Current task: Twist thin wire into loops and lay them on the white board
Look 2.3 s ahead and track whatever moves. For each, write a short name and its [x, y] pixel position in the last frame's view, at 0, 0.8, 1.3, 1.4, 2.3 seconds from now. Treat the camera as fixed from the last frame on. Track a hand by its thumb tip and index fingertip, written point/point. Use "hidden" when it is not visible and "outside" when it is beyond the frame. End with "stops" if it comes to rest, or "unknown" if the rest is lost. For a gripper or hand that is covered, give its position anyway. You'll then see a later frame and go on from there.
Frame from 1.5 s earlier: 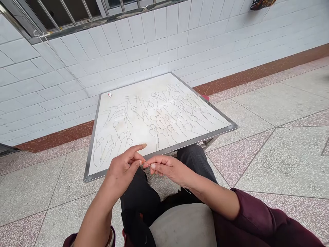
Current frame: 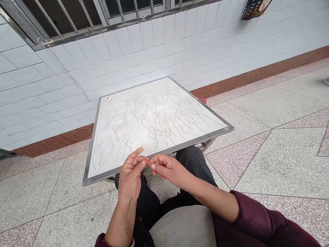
left hand: [147, 160]/[142, 149] [147, 159]/[139, 146] [147, 159]/[138, 146] [146, 158]/[138, 146] [145, 161]/[135, 148]

